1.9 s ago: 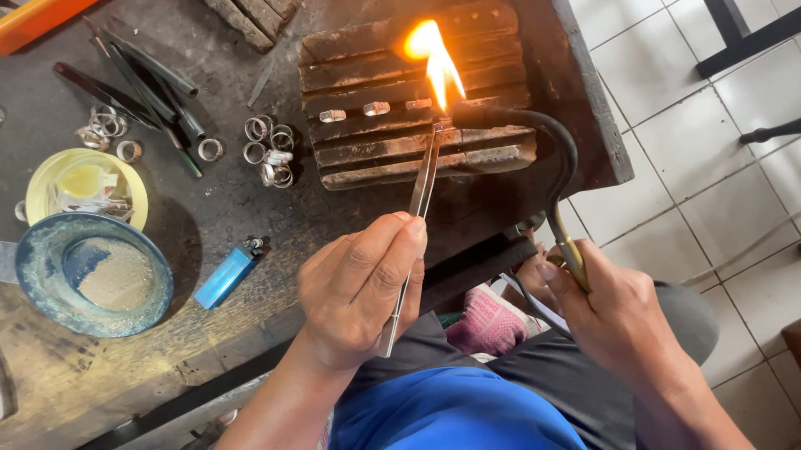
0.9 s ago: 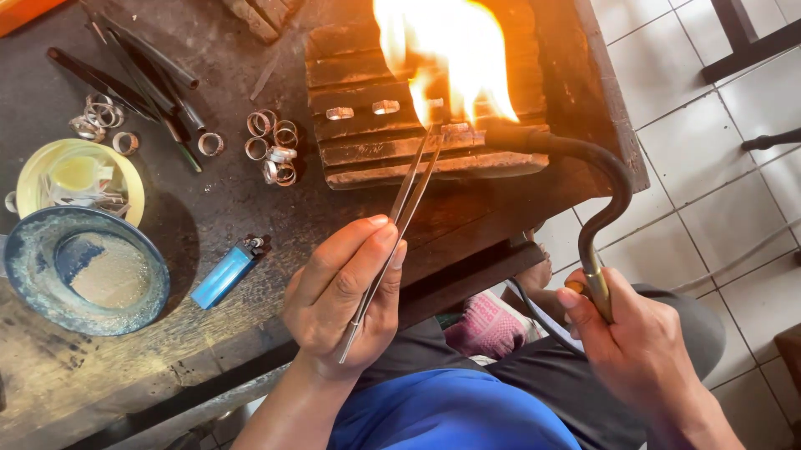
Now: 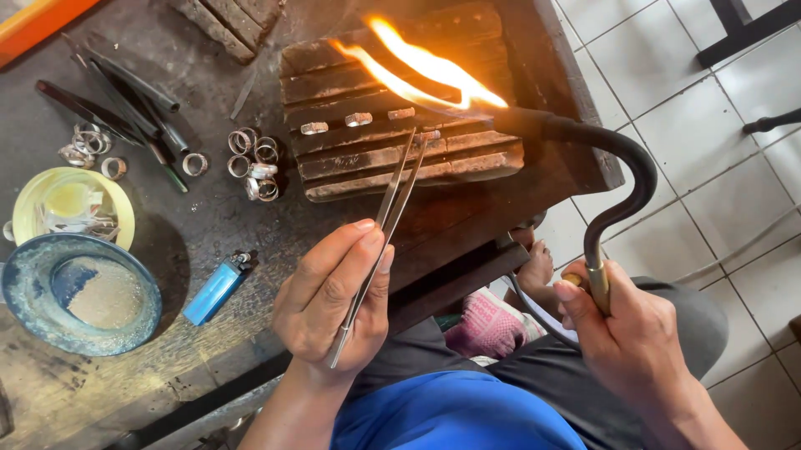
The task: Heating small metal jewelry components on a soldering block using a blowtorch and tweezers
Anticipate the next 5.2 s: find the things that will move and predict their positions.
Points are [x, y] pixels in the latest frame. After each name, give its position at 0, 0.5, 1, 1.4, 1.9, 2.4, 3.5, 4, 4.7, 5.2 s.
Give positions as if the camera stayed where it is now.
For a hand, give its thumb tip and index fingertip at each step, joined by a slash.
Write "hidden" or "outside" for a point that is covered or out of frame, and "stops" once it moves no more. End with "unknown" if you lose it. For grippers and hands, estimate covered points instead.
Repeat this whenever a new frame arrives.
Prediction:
black curved blowtorch with brass handle: [643, 185] [612, 194] [597, 198] [619, 185] [635, 179] [652, 168] [670, 136] [622, 172] [653, 167] [656, 164]
long steel tweezers: [377, 250] [366, 250] [368, 248] [391, 244] [380, 251] [380, 251] [352, 267] [355, 268] [374, 251] [374, 240]
left hand: [386, 251]/[379, 239] [375, 253]/[369, 241] [376, 252]/[370, 241] [404, 246]/[398, 235] [391, 254]/[384, 239] [393, 254]/[386, 239] [364, 271]/[351, 255] [365, 271]/[357, 253] [387, 249]/[376, 235] [387, 238]/[376, 223]
right hand: [566, 288]/[572, 279] [559, 293]/[568, 290] [555, 293]/[564, 291] [562, 287]/[570, 285] [570, 285]/[576, 283] [577, 282]/[579, 285] [570, 269]/[569, 273] [559, 288]/[562, 294] [571, 286]/[573, 293] [573, 281]/[573, 287]

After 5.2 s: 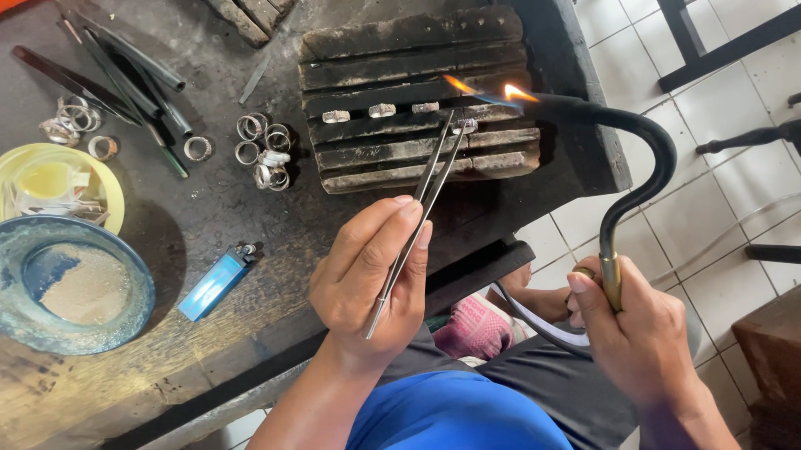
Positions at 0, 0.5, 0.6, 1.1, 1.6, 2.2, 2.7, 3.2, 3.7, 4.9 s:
black curved blowtorch with brass handle: [663, 169] [656, 201] [681, 200] [645, 224] [730, 216] [665, 226] [677, 220] [664, 228] [668, 224] [658, 227]
long steel tweezers: [412, 229] [413, 244] [415, 242] [419, 242] [412, 242] [422, 240] stops
left hand: [424, 228]/[417, 211] [421, 251]/[414, 233] [423, 246]/[416, 229] [427, 247]/[420, 229] [423, 245]/[414, 232] [435, 244]/[427, 230] stops
right hand: [581, 278]/[580, 284] [591, 295]/[595, 289] [600, 295]/[605, 289] [595, 307]/[598, 298] [621, 295]/[623, 286] [598, 306]/[603, 295] [605, 302]/[610, 291] [598, 306]/[602, 294] [601, 305]/[605, 293] [596, 310]/[600, 296]

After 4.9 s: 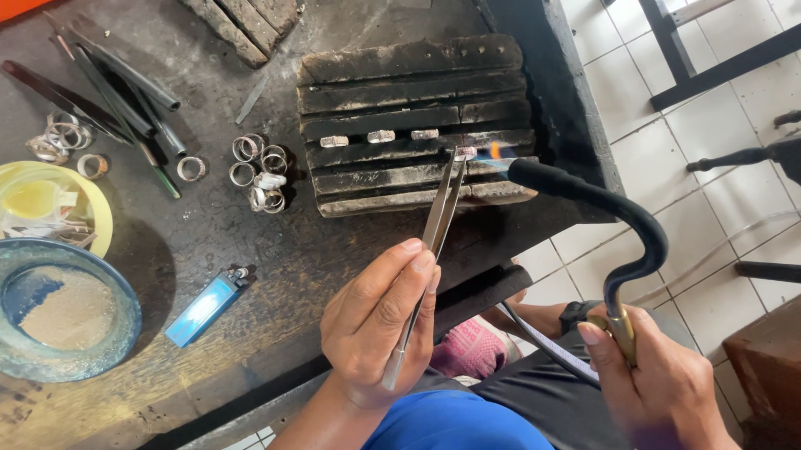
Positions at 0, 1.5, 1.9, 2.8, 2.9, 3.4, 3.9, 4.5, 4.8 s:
black curved blowtorch with brass handle: [656, 252] [687, 251] [670, 250] [669, 249] [666, 251] [660, 250] [660, 247] [670, 244] [669, 244]

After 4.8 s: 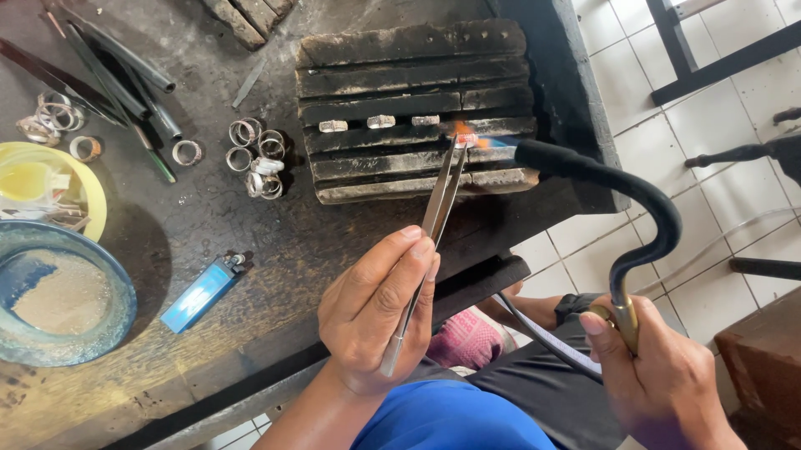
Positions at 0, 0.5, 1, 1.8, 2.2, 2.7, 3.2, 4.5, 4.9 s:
black curved blowtorch with brass handle: [668, 235] [660, 237] [663, 237] [670, 235] [668, 236] [674, 235] [735, 239] [664, 214] [737, 220]
long steel tweezers: [423, 256] [424, 256] [423, 255] [424, 255] [424, 254] [424, 254] [423, 253] [403, 253] [409, 253]
left hand: [433, 258]/[426, 248] [432, 258]/[428, 248] [433, 258]/[426, 248] [433, 258]/[426, 248] [435, 259]/[428, 246] [433, 259]/[426, 247] [433, 255]/[427, 246] [413, 263]/[401, 243] [422, 261]/[411, 241]
right hand: [596, 322]/[601, 324] [593, 325]/[596, 324] [592, 324]/[596, 322] [594, 322]/[599, 326] [593, 321]/[600, 325] [598, 322]/[599, 323] [608, 316]/[605, 327] [587, 309]/[592, 312] [600, 309]/[603, 305]

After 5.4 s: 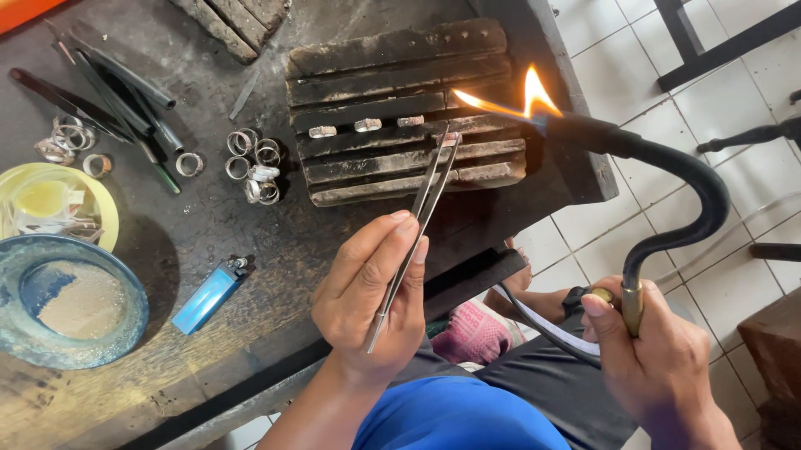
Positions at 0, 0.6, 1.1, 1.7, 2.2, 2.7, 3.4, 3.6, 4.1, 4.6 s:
black curved blowtorch with brass handle: [713, 210] [703, 213] [713, 210] [743, 205] [765, 211] [718, 201] [729, 197] [734, 196] [733, 202] [728, 205]
long steel tweezers: [411, 240] [373, 255] [356, 210] [390, 107] [469, 85] [365, 277] [390, 253] [387, 243] [366, 205] [402, 244]
small silver ring: [448, 139] [448, 139] [447, 135] [458, 159] [448, 155] [448, 155] [448, 142] [449, 135] [451, 129] [454, 140]
left hand: [422, 243]/[414, 225] [381, 259]/[371, 239] [361, 212]/[359, 195] [374, 147]/[432, 162] [452, 112]/[468, 110] [367, 276]/[375, 273] [390, 259]/[405, 248] [381, 240]/[406, 232] [384, 204]/[385, 193] [392, 258]/[417, 238]
right hand: [598, 300]/[600, 297] [595, 301]/[599, 299] [602, 301]/[603, 298] [615, 303]/[619, 305] [627, 308]/[627, 309] [604, 300]/[608, 299] [607, 300]/[610, 296] [612, 302]/[616, 296] [613, 303]/[617, 302] [611, 304]/[614, 304]

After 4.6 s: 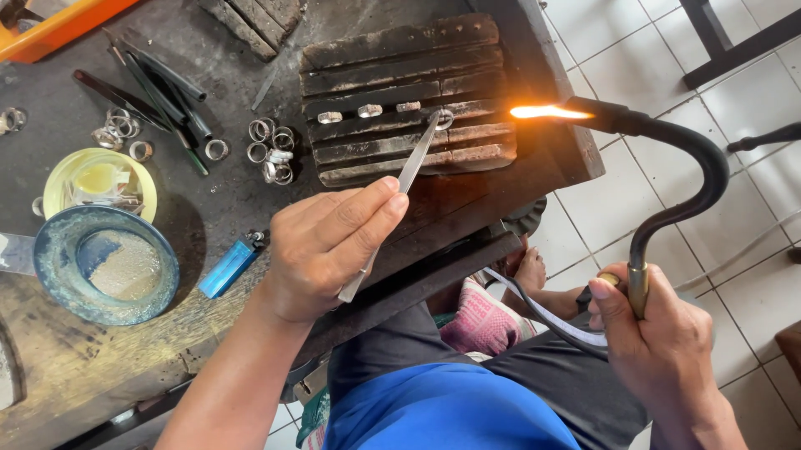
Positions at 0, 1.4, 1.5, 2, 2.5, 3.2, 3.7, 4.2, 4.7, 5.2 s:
black curved blowtorch with brass handle: [715, 183] [609, 165] [615, 165] [608, 181] [630, 180] [629, 188] [624, 203] [630, 204] [644, 200] [622, 213]
long steel tweezers: [390, 207] [366, 209] [364, 209] [372, 212] [387, 212] [371, 221] [387, 226] stops
left hand: [382, 219]/[404, 202] [375, 208]/[375, 197] [375, 208]/[371, 195] [381, 219]/[373, 202] [397, 214]/[395, 200] [379, 227]/[369, 213] [394, 236]/[388, 221] stops
right hand: [602, 282]/[607, 283] [558, 262]/[563, 268] [560, 266]/[566, 265] [562, 275]/[566, 273] [576, 278]/[581, 276] [573, 286]/[579, 279] [568, 289]/[575, 282] [568, 291]/[574, 289] [575, 289]/[579, 287] [567, 296]/[572, 291]

